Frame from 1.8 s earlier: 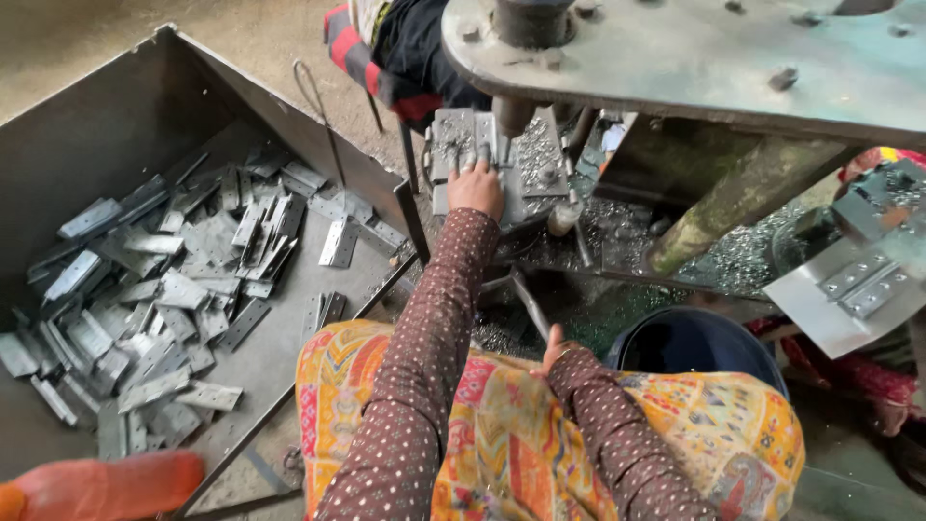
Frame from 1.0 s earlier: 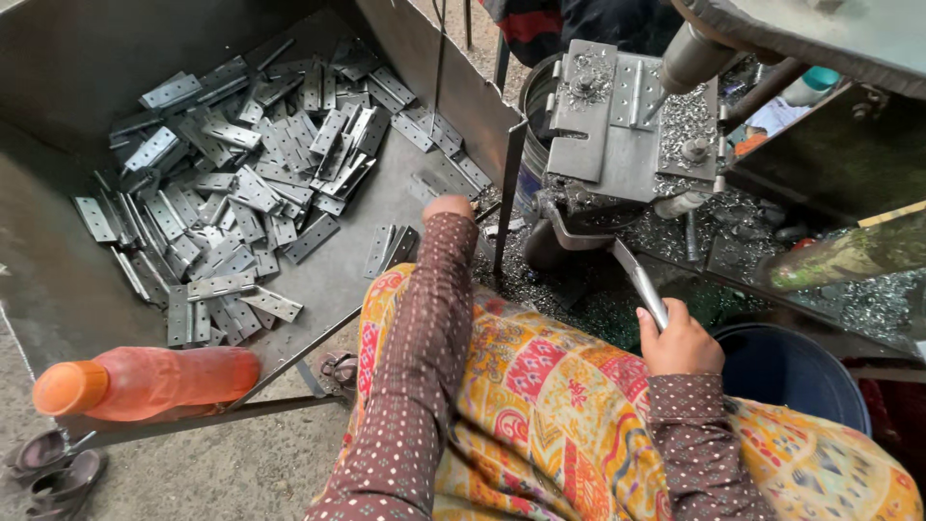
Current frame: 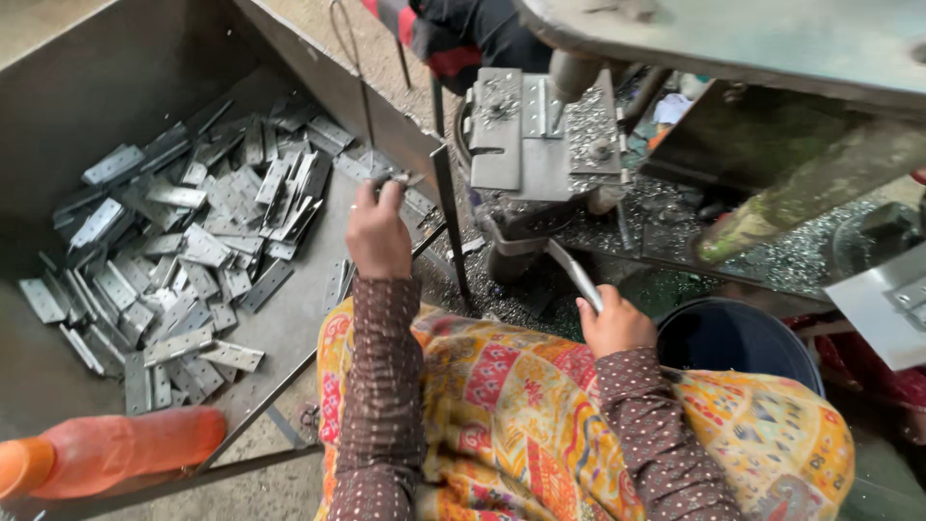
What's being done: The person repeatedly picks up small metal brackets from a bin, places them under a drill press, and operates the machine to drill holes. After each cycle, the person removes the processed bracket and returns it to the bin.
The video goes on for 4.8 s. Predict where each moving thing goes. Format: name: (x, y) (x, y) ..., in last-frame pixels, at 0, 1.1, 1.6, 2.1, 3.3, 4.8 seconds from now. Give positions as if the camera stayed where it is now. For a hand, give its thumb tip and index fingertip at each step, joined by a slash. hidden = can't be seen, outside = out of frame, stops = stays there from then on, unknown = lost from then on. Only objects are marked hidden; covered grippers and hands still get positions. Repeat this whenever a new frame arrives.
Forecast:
bent steel drill press lever: (574, 274) (557, 271) (554, 271) (552, 277) (551, 261) (568, 256)
steel hinge bracket: (543, 107) (543, 107) (538, 83) (538, 78) hidden hidden
steel hinge bracket: (388, 177) (547, 138) (540, 135) (539, 130) (535, 104) (531, 169)
left hand: (395, 198)/(399, 185) (522, 168)/(520, 157) (528, 163)/(517, 155) (526, 167)/(517, 166) (516, 148)/(515, 148) (511, 191)/(504, 162)
right hand: (580, 298)/(599, 293) (561, 330)/(583, 304) (564, 321)/(587, 297) (554, 336)/(578, 303) (553, 334)/(583, 299) (573, 281)/(595, 273)

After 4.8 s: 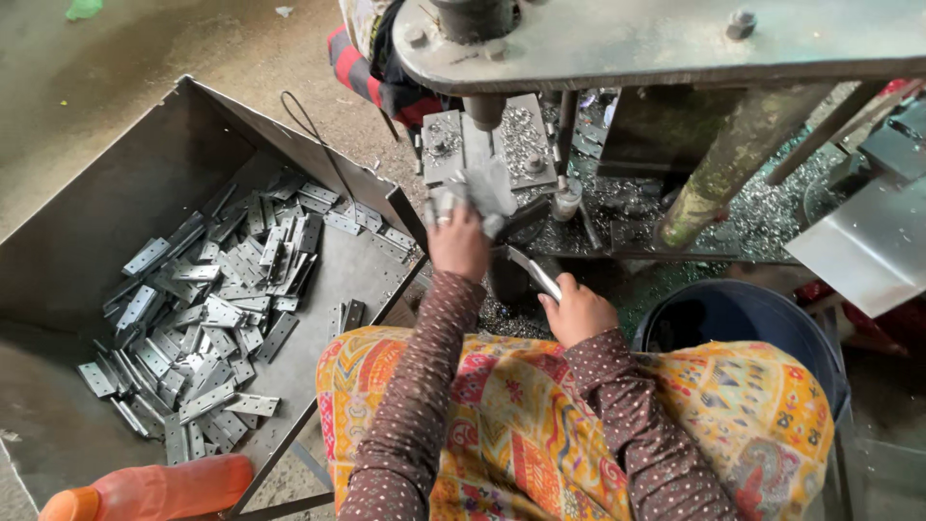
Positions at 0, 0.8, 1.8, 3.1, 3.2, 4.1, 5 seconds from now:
bent steel drill press lever: (534, 272) (531, 281) (536, 277) (566, 282) (564, 284) (545, 286) (541, 283)
steel hinge bracket: (479, 198) (478, 175) (475, 143) (476, 142) (476, 142) (476, 142) (492, 193)
steel hinge bracket: (352, 316) (352, 316) (352, 316) (382, 289) (385, 279) (339, 221) hidden
left hand: (474, 220)/(465, 195) (478, 206)/(480, 210) (476, 188)/(479, 193) (372, 309)/(374, 290) (378, 300)/(379, 279) (351, 234)/(342, 227) (497, 228)/(490, 198)
right hand: (542, 295)/(562, 285) (560, 335)/(573, 312) (558, 326)/(575, 312) (574, 308)/(594, 298) (572, 307)/(591, 298) (555, 311)/(571, 302) (551, 309)/(571, 301)

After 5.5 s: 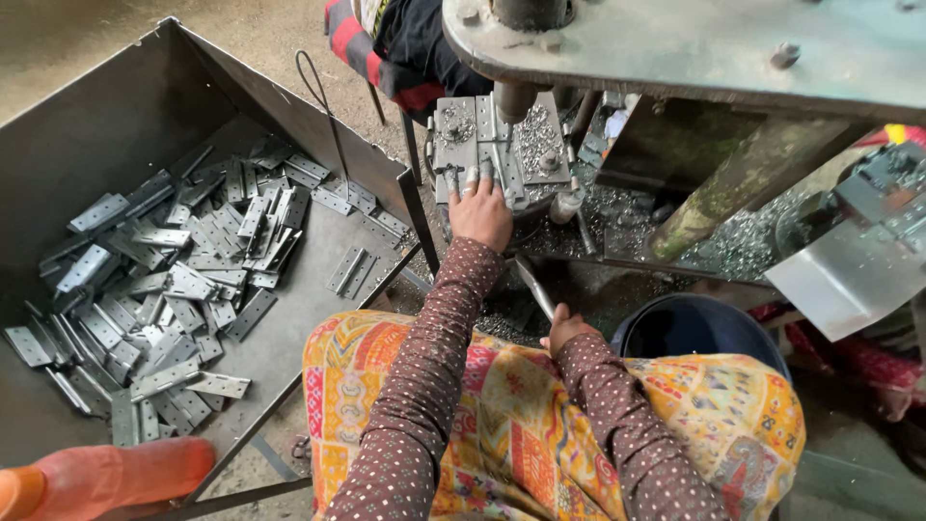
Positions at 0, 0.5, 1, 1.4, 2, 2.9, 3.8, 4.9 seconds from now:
bent steel drill press lever: (534, 288) (533, 297) (532, 300) (533, 283) (536, 293) (532, 277) (539, 267) (537, 291)
steel hinge bracket: (499, 168) (495, 170) (496, 171) (498, 160) (497, 145) (493, 134) (510, 184) (501, 162)
left hand: (499, 197)/(493, 192) (502, 192)/(492, 188) (499, 193)/(491, 192) (502, 192)/(493, 192) (492, 177)/(490, 177) (489, 170)/(489, 173) (503, 190)/(496, 185) (499, 196)/(494, 181)
right hand: (543, 335)/(565, 313) (544, 340)/(563, 305) (551, 338)/(564, 313) (536, 342)/(562, 306) (544, 351)/(568, 306) (543, 347)/(565, 311) (548, 294)/(567, 281) (543, 346)/(563, 316)

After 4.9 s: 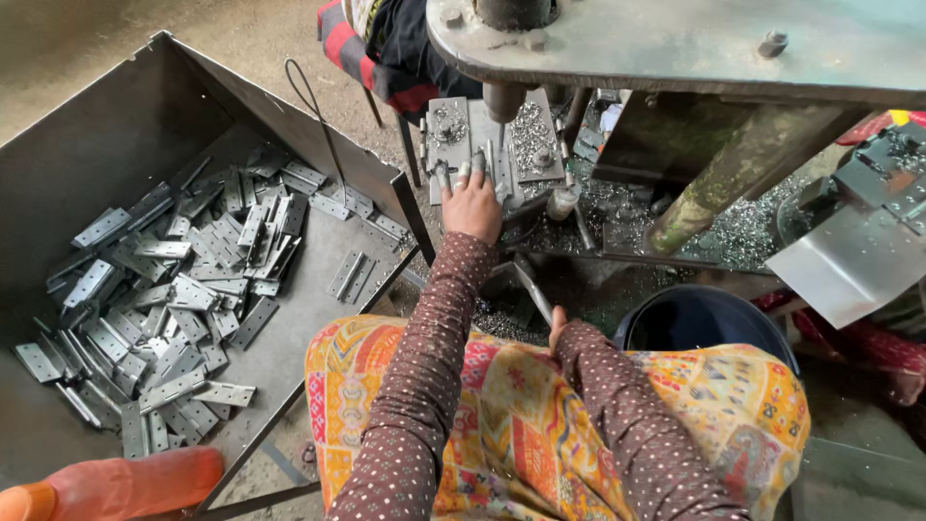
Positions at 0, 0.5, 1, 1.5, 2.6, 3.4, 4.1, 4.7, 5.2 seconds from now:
bent steel drill press lever: (534, 292) (529, 292) (529, 291) (533, 293) (552, 283) (540, 280) stops
steel hinge bracket: (491, 166) (485, 154) (483, 144) (478, 136) (487, 130) (487, 130) (487, 130) (478, 105) (471, 91)
steel hinge bracket: (352, 276) (352, 276) (352, 276) (352, 276) (358, 245) (459, 186) (488, 164) (487, 149) (482, 137)
left hand: (491, 199)/(486, 184) (486, 192)/(484, 187) (484, 185)/(479, 178) (491, 184)/(490, 176) (374, 245)/(358, 240) (481, 198)/(455, 192) (493, 192)/(483, 184) (491, 190)/(488, 187) (483, 179)/(482, 179)
right hand: (542, 348)/(562, 317) (534, 364)/(560, 315) (532, 363)/(556, 313) (537, 357)/(560, 314) (558, 308)/(580, 303) (548, 309)/(571, 306) (556, 338)/(562, 312) (538, 352)/(559, 317) (540, 350)/(562, 306)

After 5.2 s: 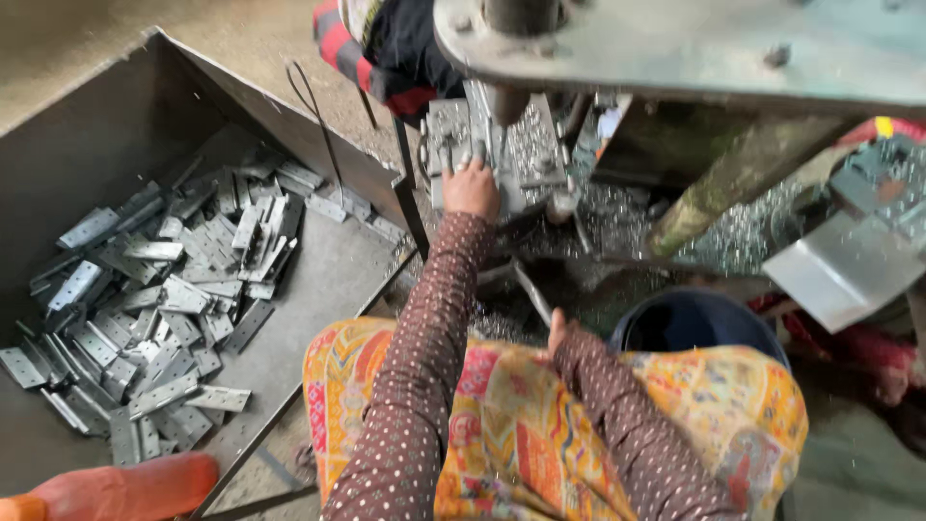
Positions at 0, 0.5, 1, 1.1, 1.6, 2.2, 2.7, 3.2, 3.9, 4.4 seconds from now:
bent steel drill press lever: (532, 292) (531, 288) (539, 284) (535, 287) (535, 284) (533, 306) (532, 304) (535, 301) (543, 304) (555, 286)
steel hinge bracket: (489, 146) (483, 127) (523, 230) (515, 229) (477, 199) (497, 183) (494, 168) (494, 153) (490, 151) (498, 139)
left hand: (487, 188)/(485, 188) (483, 171)/(482, 173) (511, 249)/(510, 238) (509, 228)/(505, 223) (488, 221)/(465, 211) (493, 209)/(488, 200) (497, 196)/(491, 188) (494, 187)/(491, 183) (480, 189)/(479, 183) (367, 214)/(321, 190)
right hand: (537, 359)/(560, 316) (544, 352)/(562, 315) (547, 311)/(569, 304) (545, 311)/(568, 303) (545, 313)/(566, 304) (547, 349)/(561, 329) (539, 358)/(561, 323) (537, 358)/(562, 316) (551, 343)/(577, 331) (562, 307)/(584, 307)

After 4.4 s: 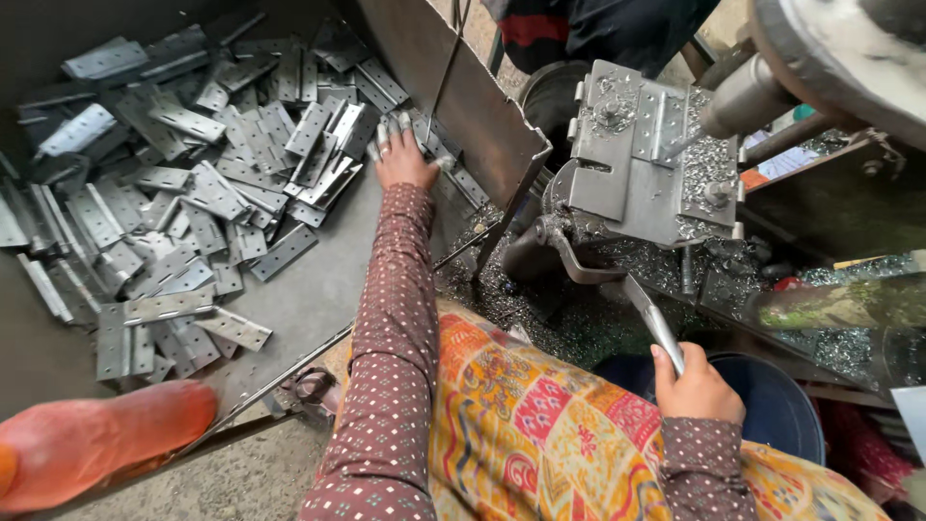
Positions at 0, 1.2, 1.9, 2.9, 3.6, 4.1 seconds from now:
bent steel drill press lever: (654, 321) (660, 330) (658, 329) (612, 324) (612, 316) (619, 315)
steel hinge bracket: (660, 124) (660, 124) (660, 124) (660, 124) (671, 99) hidden
steel hinge bracket: (394, 146) (389, 270) stops
steel hinge bracket: (427, 139) (425, 200) (466, 214) (649, 185) (643, 153) (645, 132)
steel hinge bracket: (466, 185) (461, 226) (476, 258) stops
left hand: (447, 162)/(401, 118) (439, 204)/(434, 197) (448, 209)/(443, 183) (636, 217)/(623, 204) (633, 206)/(622, 192) (621, 194)/(614, 191)
right hand: (659, 350)/(680, 354) (667, 357)/(689, 362) (661, 351)/(682, 360) (613, 390)/(634, 362) (603, 382)/(633, 355) (611, 382)/(644, 351)

